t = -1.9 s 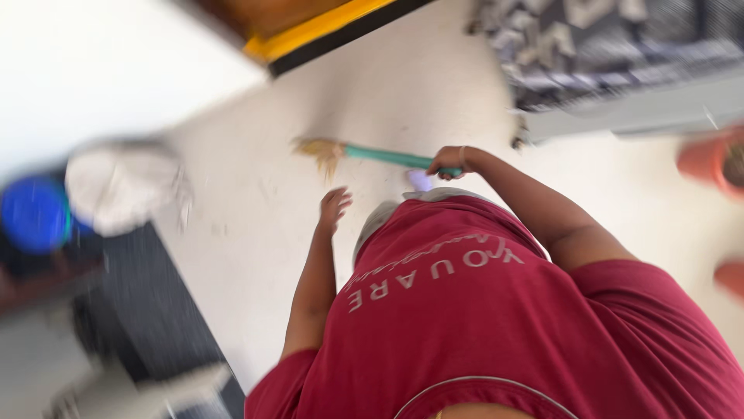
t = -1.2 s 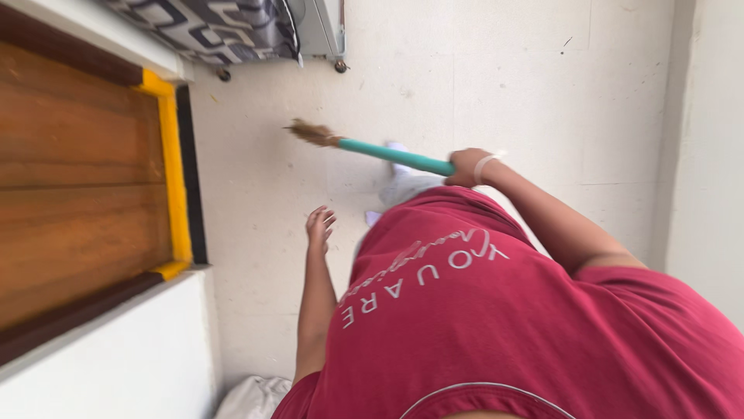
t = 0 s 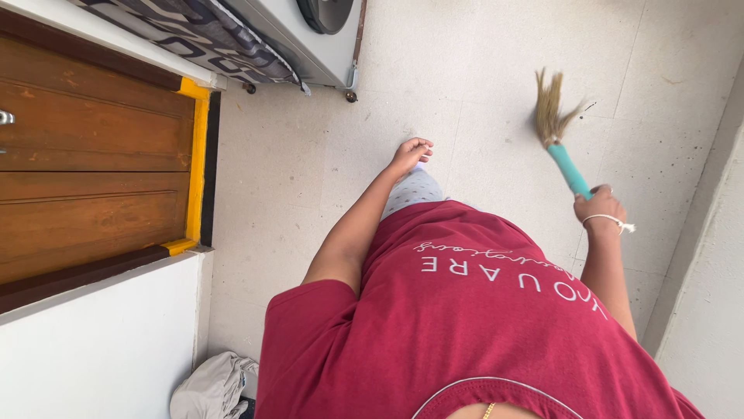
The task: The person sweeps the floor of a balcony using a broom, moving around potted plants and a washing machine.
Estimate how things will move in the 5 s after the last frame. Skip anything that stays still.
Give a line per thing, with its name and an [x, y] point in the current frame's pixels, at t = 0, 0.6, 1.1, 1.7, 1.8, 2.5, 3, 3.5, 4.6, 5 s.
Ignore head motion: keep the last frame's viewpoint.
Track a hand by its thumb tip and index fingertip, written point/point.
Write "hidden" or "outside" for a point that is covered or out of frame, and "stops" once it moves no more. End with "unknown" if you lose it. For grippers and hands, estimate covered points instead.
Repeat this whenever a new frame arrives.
grass broom with teal handle: [559, 154] [544, 135] [568, 95] [617, 76] [632, 71] outside outside outside outside outside
left hand: [427, 145]/[434, 144] [462, 60]/[466, 63] [512, 18]/[515, 22] outside outside outside outside outside outside outside
right hand: [576, 197]/[595, 195] [542, 191]/[534, 206] [565, 149]/[551, 168] [647, 112]/[628, 137] [658, 100]/[641, 123] outside outside outside outside outside

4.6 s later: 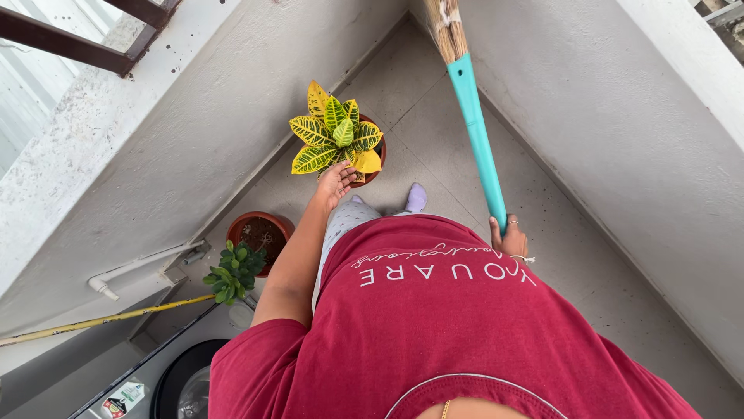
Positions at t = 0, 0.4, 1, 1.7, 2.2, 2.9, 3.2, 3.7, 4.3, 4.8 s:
grass broom with teal handle: [463, 79] [451, 125] [455, 129] [398, 119] [444, 120] [430, 137] [396, 127] [451, 184] [427, 210] [386, 209]
left hand: [345, 164]/[351, 163] [372, 153]/[377, 153] [378, 161]/[380, 162] [366, 177]/[368, 178] [355, 180]/[359, 178] [368, 187]/[369, 187] [371, 181]/[374, 179] [360, 177]/[364, 177] [355, 187]/[356, 177] [358, 194]/[359, 187]
right hand: [489, 219]/[501, 223] [481, 210]/[491, 221] [469, 189]/[476, 203] [422, 191]/[429, 191] [446, 197]/[452, 198] [429, 199]/[428, 208] [415, 180]/[418, 189] [441, 261]/[449, 265] [415, 272]/[415, 287] [400, 278]/[413, 279]

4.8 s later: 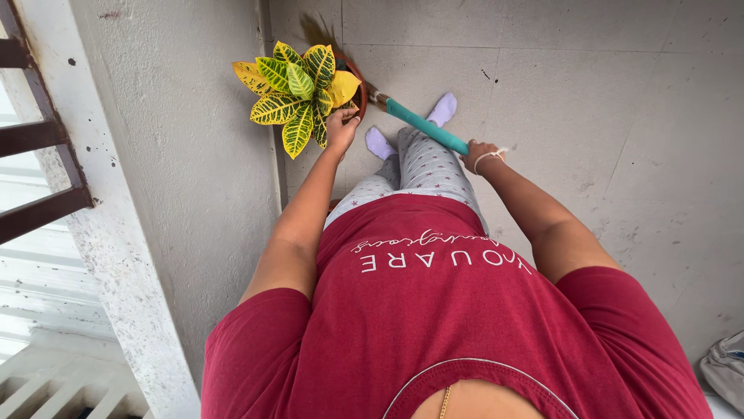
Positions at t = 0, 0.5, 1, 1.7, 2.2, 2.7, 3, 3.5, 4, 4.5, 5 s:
grass broom with teal handle: [395, 108] [553, 65] [428, 87] [576, 38] [328, 4] outside outside outside outside outside outside
left hand: [358, 118]/[353, 112] [389, 87]/[386, 73] [407, 67]/[403, 59] [392, 44]/[390, 38] [333, 15]/[334, 13] [314, 2]/[317, 3] outside outside outside [330, 8]/[331, 9] [324, 5]/[329, 4]
right hand: [462, 155]/[475, 146] [533, 136]/[531, 154] [515, 142]/[515, 140] [598, 163]/[620, 168] [414, 20]/[423, 39] [416, 27]/[427, 28] [402, 26]/[413, 31] [396, 10]/[404, 12] [442, 25]/[441, 14] [450, 67]/[444, 45] [414, 32]/[407, 13]

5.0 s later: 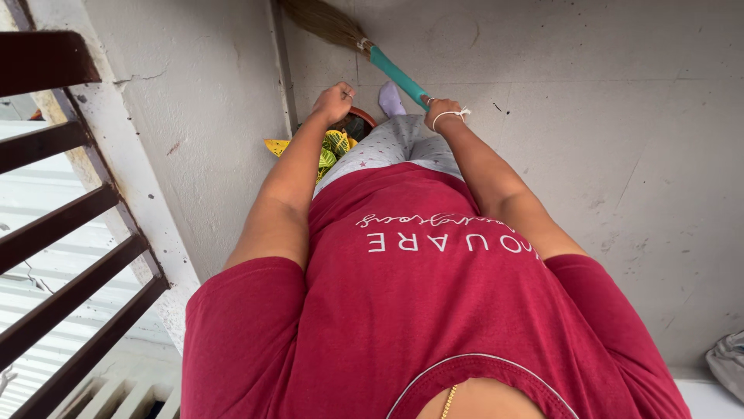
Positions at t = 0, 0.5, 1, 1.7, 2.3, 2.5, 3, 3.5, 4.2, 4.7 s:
grass broom with teal handle: [380, 59] [553, 100] [431, 104] [605, 178] [487, 175] [532, 203] [666, 181] [569, 112] outside outside
left hand: [349, 98]/[352, 93] [353, 103]/[358, 98] [394, 106]/[398, 101] [406, 139]/[406, 133] [497, 160]/[495, 152] [495, 142]/[493, 134] [547, 129]/[547, 123] [611, 82]/[609, 80] [688, 85]/[681, 79] [704, 102]/[693, 95]
right hand: [430, 115]/[423, 95] [542, 191]/[558, 177] [475, 211]/[478, 190] [574, 204]/[578, 204] [505, 236]/[513, 232] [523, 267]/[528, 268] [578, 252]/[580, 257] [580, 170]/[588, 166] [716, 154]/[697, 154] [712, 155]/[699, 154]

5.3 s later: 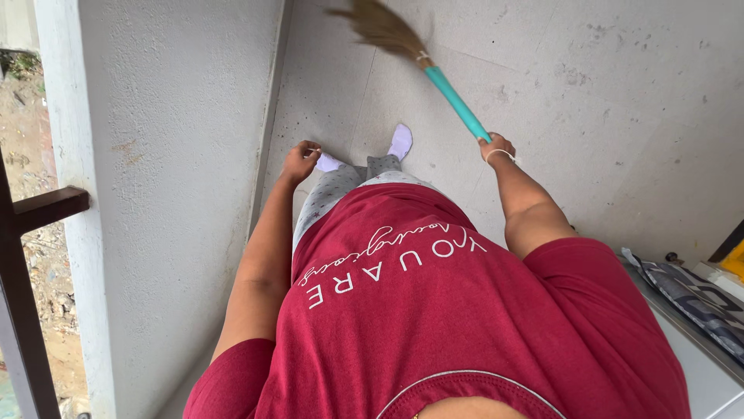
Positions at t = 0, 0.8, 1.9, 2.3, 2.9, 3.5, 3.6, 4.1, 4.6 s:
grass broom with teal handle: [437, 77] [419, 163] [513, 154] outside [593, 131] outside outside [673, 182] [672, 75]
left hand: [319, 150]/[316, 145] [344, 129]/[343, 123] [399, 35]/[399, 35] [358, 3]/[358, 3] outside outside outside [511, 31]/[508, 34] [520, 23]/[516, 25]
right hand: [477, 134]/[486, 131] [475, 206]/[484, 200] [505, 124]/[504, 129] [474, 41]/[477, 44] [541, 117]/[542, 120] [550, 34]/[550, 35] [568, 39]/[567, 38] [614, 161]/[617, 167] [626, 106]/[629, 113]

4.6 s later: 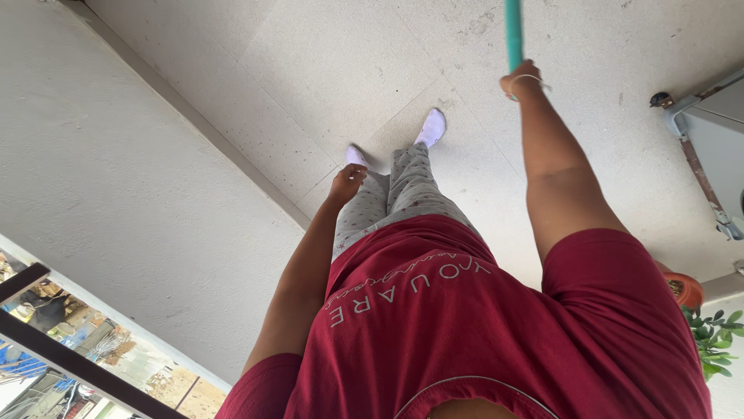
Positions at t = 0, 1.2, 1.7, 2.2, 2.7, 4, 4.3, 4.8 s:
grass broom with teal handle: [513, 17] outside outside outside outside outside outside outside
left hand: [363, 174]/[366, 169] outside outside outside outside outside outside outside
right hand: [506, 82]/[521, 73] [682, 15]/[684, 27] outside outside outside outside outside outside

